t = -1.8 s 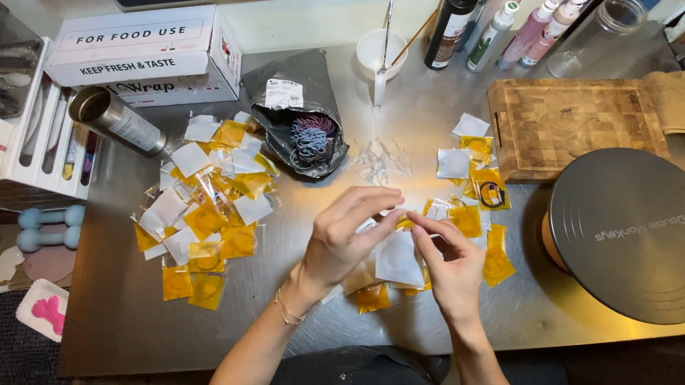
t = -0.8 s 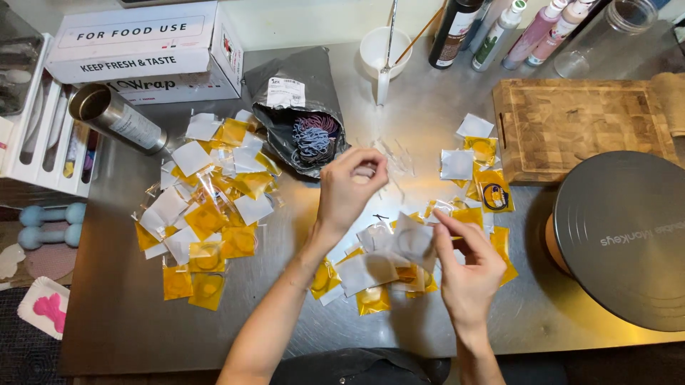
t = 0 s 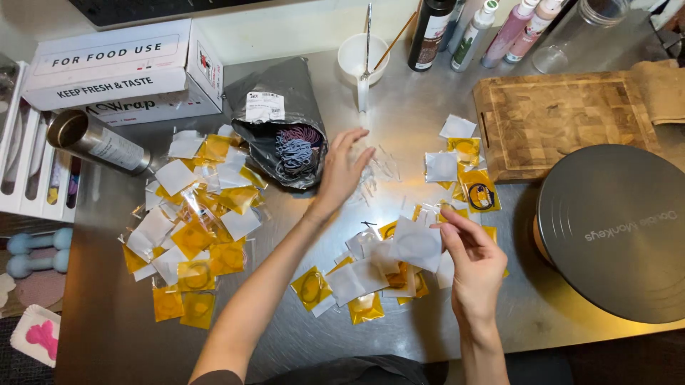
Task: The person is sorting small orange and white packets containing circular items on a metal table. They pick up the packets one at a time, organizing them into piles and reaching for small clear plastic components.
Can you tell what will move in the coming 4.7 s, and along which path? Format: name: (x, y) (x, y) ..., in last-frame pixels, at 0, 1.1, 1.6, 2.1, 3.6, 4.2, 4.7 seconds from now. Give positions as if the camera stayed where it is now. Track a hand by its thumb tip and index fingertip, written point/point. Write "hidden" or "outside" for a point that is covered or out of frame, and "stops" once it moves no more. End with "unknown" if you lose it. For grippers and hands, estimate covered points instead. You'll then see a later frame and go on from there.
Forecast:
white-backed clear packet: (415, 243) (312, 302) (303, 301) (304, 303) (315, 260) (312, 237) (312, 237)
orange packet with ring: (227, 257) (227, 257) (227, 257) (227, 257) (236, 264) (275, 307) (292, 306)
left hand: (373, 152)/(367, 133) (271, 290)/(290, 275) (266, 290)/(284, 270) (277, 298)/(278, 266) (240, 259)/(236, 248) (259, 318)/(240, 301) (273, 318)/(267, 296)
right hand: (444, 231)/(447, 213) (337, 283)/(322, 279) (327, 298)/(307, 291) (326, 298)/(306, 293) (314, 246)/(316, 233) (297, 281)/(291, 270) (309, 279)/(305, 269)

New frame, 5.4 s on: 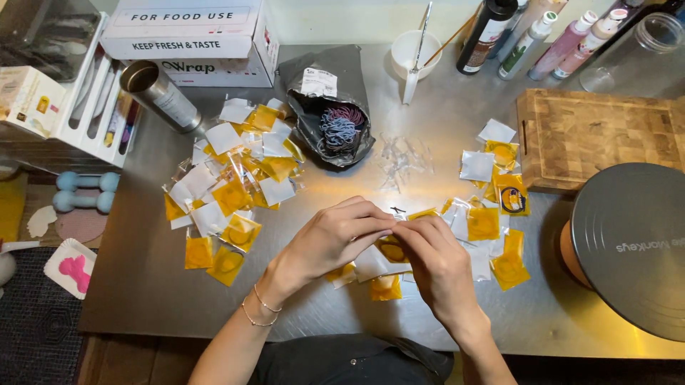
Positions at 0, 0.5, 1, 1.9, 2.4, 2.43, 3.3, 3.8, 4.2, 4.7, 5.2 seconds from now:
orange packet with ring: (392, 248) (432, 222) (475, 209) (384, 243) (362, 260) (360, 260) (349, 259) (304, 270) (303, 262) stops
yellow packet with dark ring: (241, 232) (241, 232) (241, 232) (241, 232) (241, 232) (241, 232) (241, 232) (241, 232) (241, 232) (340, 268) (386, 267)
left hand: (380, 236)/(390, 224) (424, 196)/(428, 193) (392, 133)/(392, 129) (379, 222)/(387, 209) (333, 236)/(355, 228) (332, 236)/(354, 228) (340, 257)/(332, 215) (281, 260)/(277, 248) (217, 234)/(201, 229) (300, 248)/(304, 240) (376, 249)/(380, 232)
right hand: (404, 247)/(397, 224) (445, 220)/(438, 198) (502, 198)/(500, 188) (406, 222)/(403, 204) (393, 242)/(382, 238) (393, 243)/(381, 238) (358, 261)/(369, 226) (308, 262)/(309, 245) (302, 251)/(301, 232) (346, 239)/(342, 233) (394, 243)/(388, 228)

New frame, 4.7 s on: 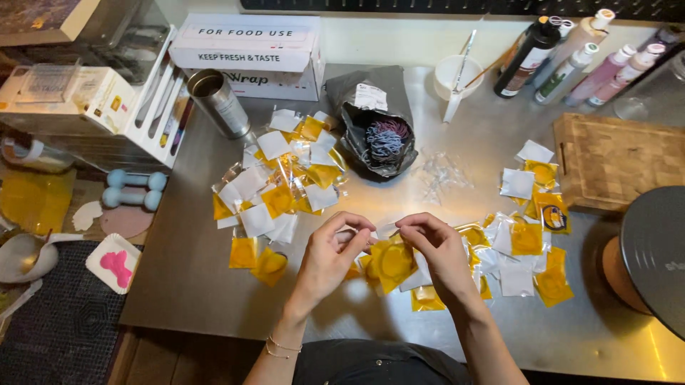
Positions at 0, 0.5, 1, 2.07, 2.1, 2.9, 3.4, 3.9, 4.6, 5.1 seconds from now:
yellow packet with dark ring: (392, 262) (444, 261) (439, 211) (453, 226) (454, 226) (504, 219) (448, 224) (433, 244) (431, 243) (411, 244)
left hand: (367, 235)/(370, 229) (452, 234)/(459, 218) (411, 207)/(414, 194) (433, 193)/(434, 187) (436, 190)/(436, 186) (436, 141)/(438, 135) (457, 203)/(461, 197) (417, 215)/(431, 205) (407, 214)/(423, 213) (411, 231)/(402, 203)
right hand: (405, 231)/(400, 227) (457, 236)/(449, 222) (432, 215)/(424, 198) (453, 209)/(453, 193) (459, 209)/(460, 193) (534, 200)/(536, 191) (481, 203)/(482, 193) (462, 222)/(456, 210) (465, 226)/(452, 219) (423, 236)/(430, 201)

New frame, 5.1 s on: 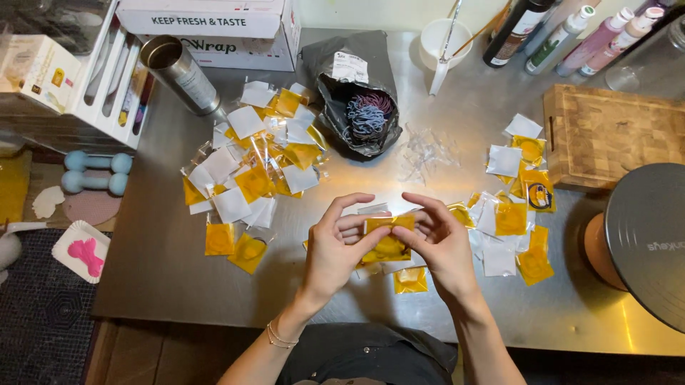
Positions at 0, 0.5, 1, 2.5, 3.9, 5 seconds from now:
yellow packet with dark ring: (386, 240) (370, 203) (349, 213) stops
white-backed clear packet: (231, 205) (231, 205) (248, 206) (449, 228) (473, 210) (467, 208)
left hand: (384, 230)/(374, 199) (258, 207)/(246, 196) (236, 209)/(233, 200) (441, 210)/(452, 188) (464, 151)/(465, 139) (478, 192)/(486, 189)
right hand: (397, 233)/(405, 194) (373, 196)/(376, 184) (355, 201)/(354, 196) (453, 214)/(449, 201) (496, 198)/(499, 178) (499, 193)/(497, 181)

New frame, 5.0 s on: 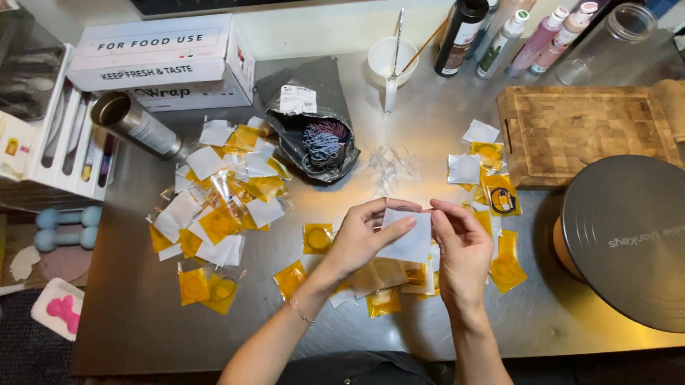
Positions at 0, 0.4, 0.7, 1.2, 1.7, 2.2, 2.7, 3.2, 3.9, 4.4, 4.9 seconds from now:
white-backed clear packet: (406, 235) (373, 263) (364, 275) (360, 283) (357, 276) (341, 295) (352, 264) stops
orange packet with ring: (193, 286) (193, 286) (193, 286) (193, 286) (193, 286) (193, 286) (191, 294) (274, 291) (368, 281) (399, 266) (407, 246)
left hand: (407, 221)/(420, 215) (353, 254)/(358, 237) (328, 269)/(339, 248) (312, 276)/(331, 268) (333, 283)/(329, 272) (293, 301)/(288, 285) (182, 291)/(165, 288) (257, 291)/(248, 270) (357, 280)/(368, 256) (397, 254)/(401, 232) (401, 233)/(408, 217)
right hand: (436, 216)/(434, 203) (379, 248)/(377, 234) (370, 260)/(364, 245) (375, 272)/(360, 268) (352, 281)/(350, 255) (342, 285)/(339, 276) (336, 252)/(340, 236) (290, 271)/(284, 256) (379, 276)/(379, 261) (409, 251)/(409, 235) (414, 236)/(415, 222)

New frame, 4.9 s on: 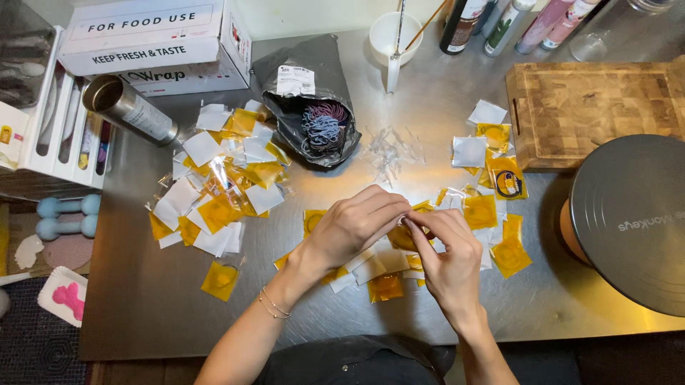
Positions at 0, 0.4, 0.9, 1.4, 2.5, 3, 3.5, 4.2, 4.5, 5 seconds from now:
orange packet with ring: (405, 235) (456, 212) (457, 205) (443, 212) (351, 279) (335, 306) (336, 311) (319, 289) (374, 256) (383, 255)
yellow packet with dark ring: (219, 280) (219, 280) (219, 280) (219, 280) (219, 280) (219, 280) (219, 280) (219, 280) (219, 280) (252, 283)
left hand: (397, 222)/(405, 206) (398, 133)/(395, 129) (380, 129)/(378, 121) (369, 143)/(377, 117) (336, 247)/(353, 234) (311, 271)/(331, 261) (305, 284)/(330, 279) (317, 277)/(302, 248) (250, 264)/(239, 252) (243, 281)/(240, 274)
right hand: (411, 226)/(412, 210) (473, 209)/(475, 197) (483, 201)/(485, 191) (476, 200)/(476, 187) (386, 244)/(381, 226) (377, 265)/(370, 261) (384, 267)/(373, 264) (351, 272)/(351, 244) (393, 244)/(394, 229) (334, 254)/(329, 252)

